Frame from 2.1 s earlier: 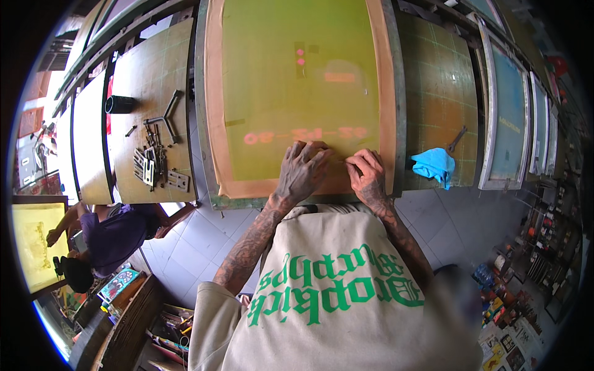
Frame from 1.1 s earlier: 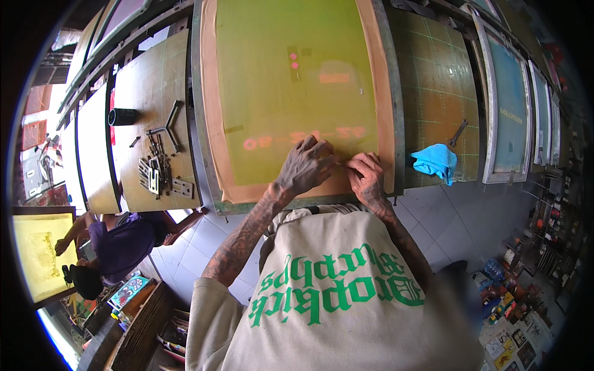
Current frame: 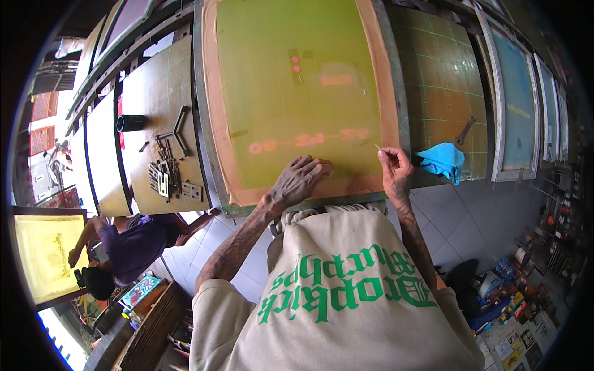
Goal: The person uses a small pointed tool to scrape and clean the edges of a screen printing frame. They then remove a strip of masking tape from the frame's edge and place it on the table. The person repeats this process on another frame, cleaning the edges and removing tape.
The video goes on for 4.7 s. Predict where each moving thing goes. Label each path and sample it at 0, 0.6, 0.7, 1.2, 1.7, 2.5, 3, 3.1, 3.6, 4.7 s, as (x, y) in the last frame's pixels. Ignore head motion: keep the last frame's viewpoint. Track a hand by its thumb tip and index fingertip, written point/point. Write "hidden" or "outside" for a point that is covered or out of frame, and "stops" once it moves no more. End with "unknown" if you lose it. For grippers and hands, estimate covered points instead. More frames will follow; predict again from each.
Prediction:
short clear tape strip: (336, 170) (303, 178) (302, 179) (298, 183) (295, 185) (245, 225) (214, 213) stops
left hand: (321, 179)/(325, 173) (297, 200)/(298, 192) (294, 204)/(295, 197) (293, 210)/(289, 203) (289, 211)/(285, 206) (243, 234)/(240, 231) (208, 214)/(206, 210) (208, 213)/(204, 209) (212, 213)/(197, 209) (216, 211)/(210, 213)

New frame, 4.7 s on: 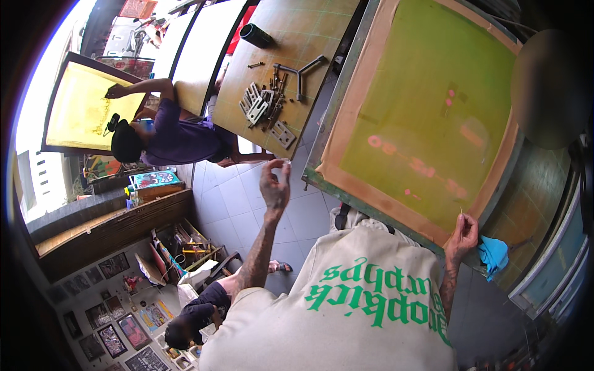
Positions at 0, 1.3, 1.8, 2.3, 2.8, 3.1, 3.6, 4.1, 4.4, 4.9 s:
small pointed stick: (461, 211) (461, 212) (461, 211) (460, 206) hidden hidden hidden (351, 118) (358, 122) (372, 146)
long L-shaped brown tape strip: (360, 83) (360, 83) (360, 83) (360, 83) (360, 83) (360, 83) (360, 83) (362, 75) (366, 69) (364, 69)
left hand: (291, 166)/(284, 164) (326, 174)/(319, 165) (329, 176)/(320, 165) (335, 179)/(326, 168) (337, 177)/(318, 165) (339, 177)/(321, 164) (336, 169)/(323, 157) (336, 160)/(328, 164) (355, 157)/(344, 168) (361, 159)/(355, 169)
right hand: (463, 217)/(463, 217) (462, 218)/(462, 217) (462, 218)/(462, 217) (462, 214)/(462, 213) (358, 135)/(353, 133) (331, 127)/(330, 129) (338, 143)/(336, 144) (357, 120)/(354, 117) (368, 123)/(367, 120) (370, 164)/(372, 157)

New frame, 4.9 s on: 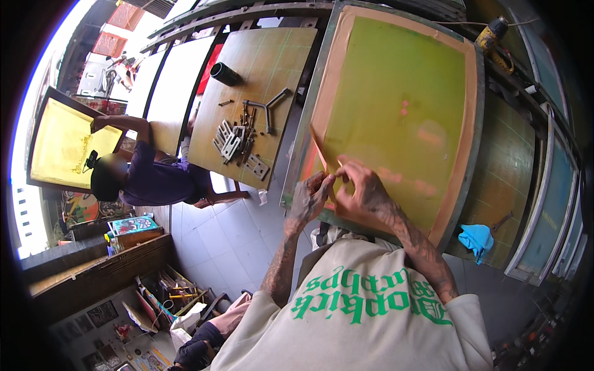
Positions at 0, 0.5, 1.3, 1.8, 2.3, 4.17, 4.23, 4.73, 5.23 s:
small pointed stick: (341, 164) hidden hidden hidden hidden (445, 249) hidden hidden hidden
long L-shaped brown tape strip: (325, 95) (325, 95) (515, 130) hidden (557, 243) (500, 172) stops
long straight brown tape strip: (467, 139) (467, 139) (467, 139) (467, 139) (467, 139) (467, 139) (467, 139) (482, 147) (548, 136)
left hand: (332, 178)/(327, 188) (312, 168)/(305, 149) (321, 169)/(309, 147) (321, 168)/(306, 146) (409, 187)/(405, 141) (425, 238)/(431, 233) (425, 237)/(431, 233) (429, 240)/(442, 206) unknown
right hand: (341, 181)/(342, 175) (325, 184)/(331, 188) (539, 194)/(536, 195) unknown

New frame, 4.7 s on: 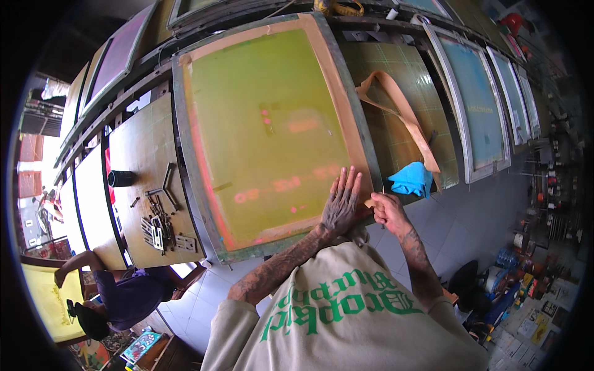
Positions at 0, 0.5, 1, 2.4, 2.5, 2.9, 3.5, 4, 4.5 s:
long straight brown tape strip: (345, 107) (409, 52) (460, 13) (414, 82) stops

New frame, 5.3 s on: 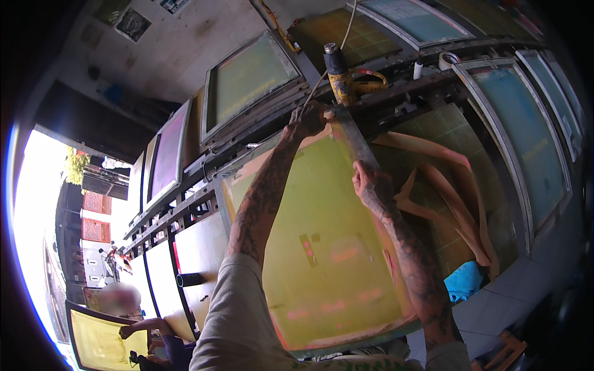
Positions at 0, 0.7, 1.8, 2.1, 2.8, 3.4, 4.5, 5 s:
small pointed stick: hidden hidden hidden hidden hidden hidden (353, 104) (409, 173)
short torn brown tape piece: (299, 142) (299, 142) (299, 142) (299, 142) (301, 129) (289, 132) (316, 115) (447, 162)
left hand: (322, 118)/(327, 107) (326, 122)/(326, 119) (250, 157)/(250, 154) (208, 175)/(211, 176) (307, 133)/(303, 129) (297, 132)/(289, 136) (297, 128)/(298, 129) (289, 123)/(288, 144)
right hand: (358, 173)/(357, 167) (361, 176)/(361, 167) (356, 175)/(355, 168) (359, 174)/(359, 166) (359, 175)/(359, 168) (330, 156)/(329, 148) (332, 104)/(330, 106) (459, 176)/(460, 167)

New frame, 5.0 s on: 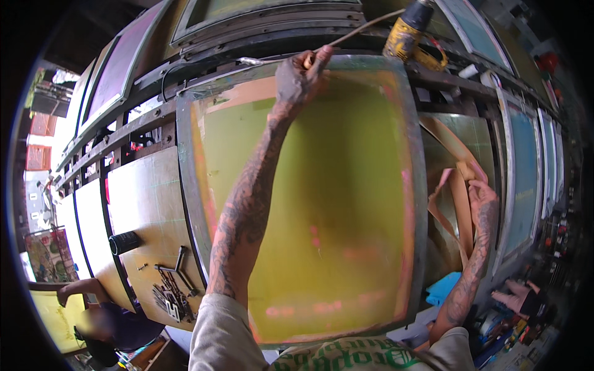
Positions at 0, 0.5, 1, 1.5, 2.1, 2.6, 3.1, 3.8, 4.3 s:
small pointed stick: (449, 175) (451, 260) (443, 311) (420, 300) (424, 300) (427, 304) (393, 306) (389, 306) (397, 305)
crumpled brown tape scrap: (308, 61) (443, 141) (458, 233) stops
left hand: (332, 50)/(313, 75) (447, 151)/(445, 137) (445, 251)/(461, 230) (384, 247)/(395, 239) (398, 295)/(401, 291) (451, 260)/(454, 253) (398, 293)/(404, 288) (394, 299)/(401, 296) (353, 313)/(356, 312)
right hand: (470, 189)/(472, 180) (486, 268)/(477, 260) (441, 312)/(433, 315) (422, 304)/(413, 301) (421, 305)/(413, 302) (425, 309)/(422, 297) (394, 310)/(397, 311) stops

